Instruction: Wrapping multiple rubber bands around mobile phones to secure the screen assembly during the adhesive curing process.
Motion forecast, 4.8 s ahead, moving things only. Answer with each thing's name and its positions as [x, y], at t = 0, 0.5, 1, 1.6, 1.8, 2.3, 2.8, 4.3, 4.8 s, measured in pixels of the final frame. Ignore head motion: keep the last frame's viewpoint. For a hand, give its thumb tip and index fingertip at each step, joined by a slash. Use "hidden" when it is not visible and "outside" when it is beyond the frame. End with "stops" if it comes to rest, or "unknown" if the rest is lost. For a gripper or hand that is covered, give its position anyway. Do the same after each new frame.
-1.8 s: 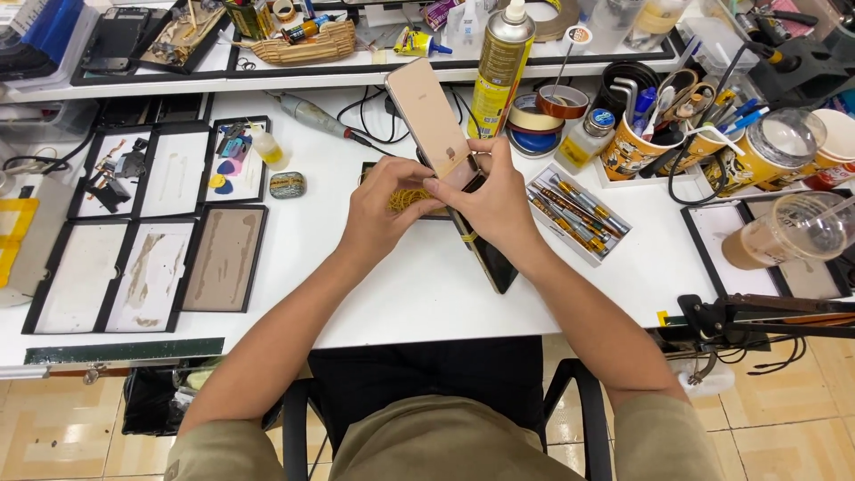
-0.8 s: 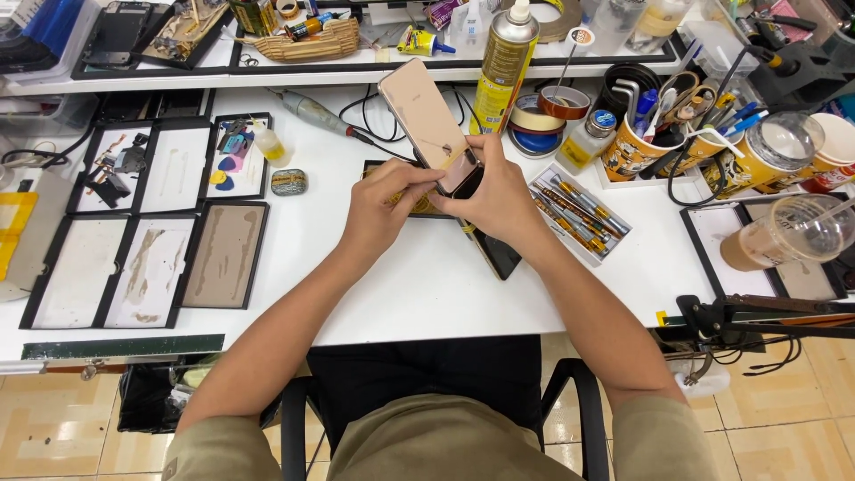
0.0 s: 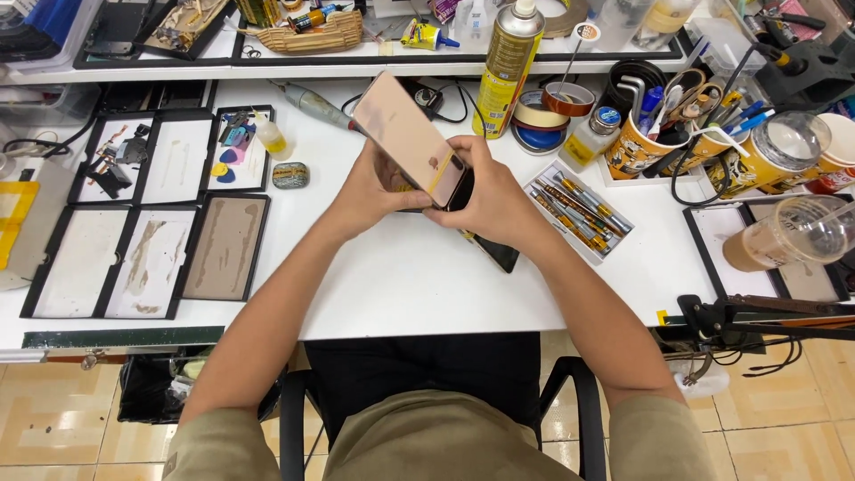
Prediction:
rubber-banded bundle of phones: [440, 176] [422, 181] [422, 183] [418, 180] [437, 169] [445, 163] [442, 168] [421, 228] [437, 171]
left hand: [440, 204]/[418, 130] [429, 216]/[423, 136] [429, 221]/[423, 140] [424, 207]/[416, 132] [423, 211]/[409, 148] [396, 174]/[395, 168] [390, 162]/[382, 143] [405, 196]/[417, 194] [445, 209]/[441, 156]
right hand: [430, 218]/[450, 144] [423, 229]/[444, 136] [425, 229]/[434, 133] [415, 223]/[428, 126] [436, 206]/[447, 116] [449, 203]/[447, 113] [446, 205]/[443, 127] [434, 261]/[396, 200] [446, 218]/[440, 125]

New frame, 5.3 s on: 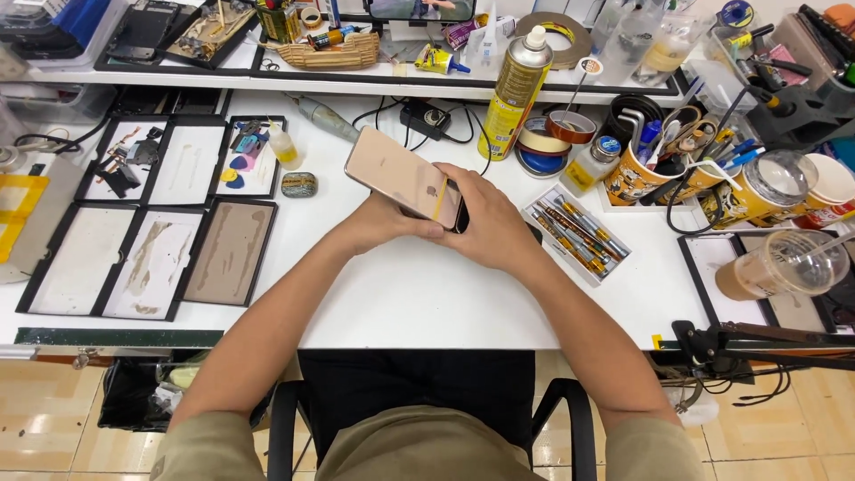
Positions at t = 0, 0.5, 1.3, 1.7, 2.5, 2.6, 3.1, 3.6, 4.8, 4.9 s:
rubber-banded bundle of phones: [441, 199] [467, 201] [454, 196] [433, 221] [447, 220] [462, 210] [460, 193] [441, 197] [419, 182] [420, 183]
left hand: [460, 236]/[440, 176] [388, 146]/[383, 136] [403, 160]/[398, 127] [415, 184]/[412, 163] [380, 150]/[378, 165] [408, 178]/[400, 188] [401, 160]/[423, 143] [458, 217]/[445, 185] [428, 189]/[421, 154] [426, 185]/[424, 149]
right hand: [425, 236]/[436, 164] [474, 168]/[425, 184] [478, 173]/[415, 195] [459, 207]/[400, 225] [421, 231]/[432, 195] [433, 204]/[449, 179] [431, 211]/[448, 160] [420, 233]/[444, 145] [418, 229]/[443, 144] [419, 222]/[444, 144]

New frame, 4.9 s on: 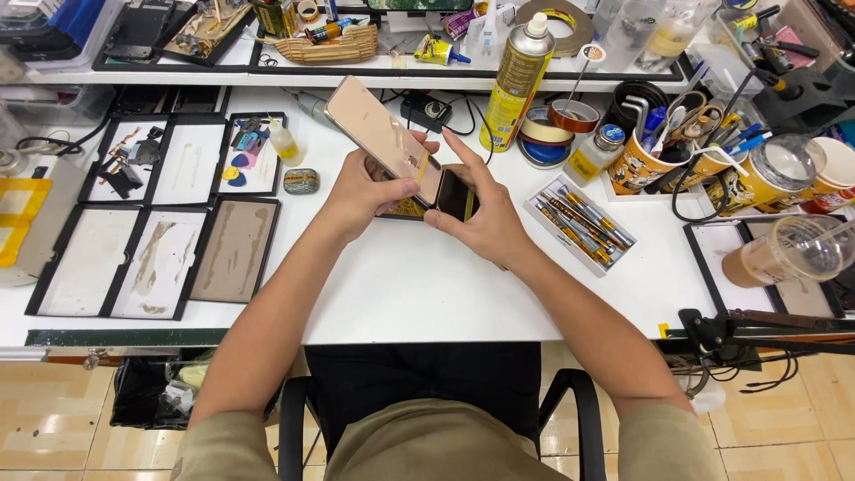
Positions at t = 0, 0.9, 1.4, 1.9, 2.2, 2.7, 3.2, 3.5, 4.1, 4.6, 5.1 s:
rubber-banded bundle of phones: [425, 176] [442, 179] [498, 150] [442, 240] [459, 219] [457, 225] [464, 193] [461, 167] [455, 167] [472, 165] [463, 171]
yellow rubber band: hidden hidden [450, 155] [331, 238] hidden hidden hidden hidden hidden hidden hidden
left hand: [431, 179]/[428, 143] [446, 196]/[423, 143] [419, 173]/[417, 197] [415, 157]/[430, 198] [360, 112]/[420, 177] [407, 198]/[396, 190] [409, 182]/[401, 180] [450, 192]/[442, 187] [436, 174]/[430, 174] [397, 154]/[388, 149] [447, 193]/[429, 159]
right hand: [424, 217]/[448, 137] [437, 222]/[454, 137] [475, 172]/[501, 117] [457, 277]/[416, 221] [465, 249]/[440, 199] [458, 254]/[444, 202] [445, 220]/[457, 167] [445, 202]/[470, 134] [440, 199]/[466, 132] [447, 192]/[490, 135] [441, 206]/[475, 143]

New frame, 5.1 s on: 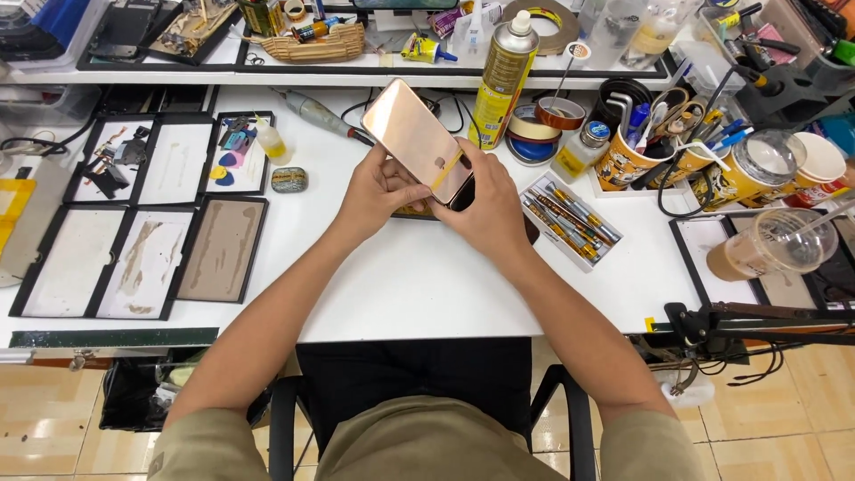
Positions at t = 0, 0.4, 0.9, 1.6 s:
rubber-banded bundle of phones: [449, 168] [447, 170] [449, 174] [456, 198]
left hand: [433, 190]/[415, 156] [428, 198]/[420, 180] [429, 201]/[426, 189] [401, 206]/[399, 193]
right hand: [428, 203]/[460, 140] [432, 205]/[465, 146] [428, 208]/[459, 145] [432, 202]/[446, 172]

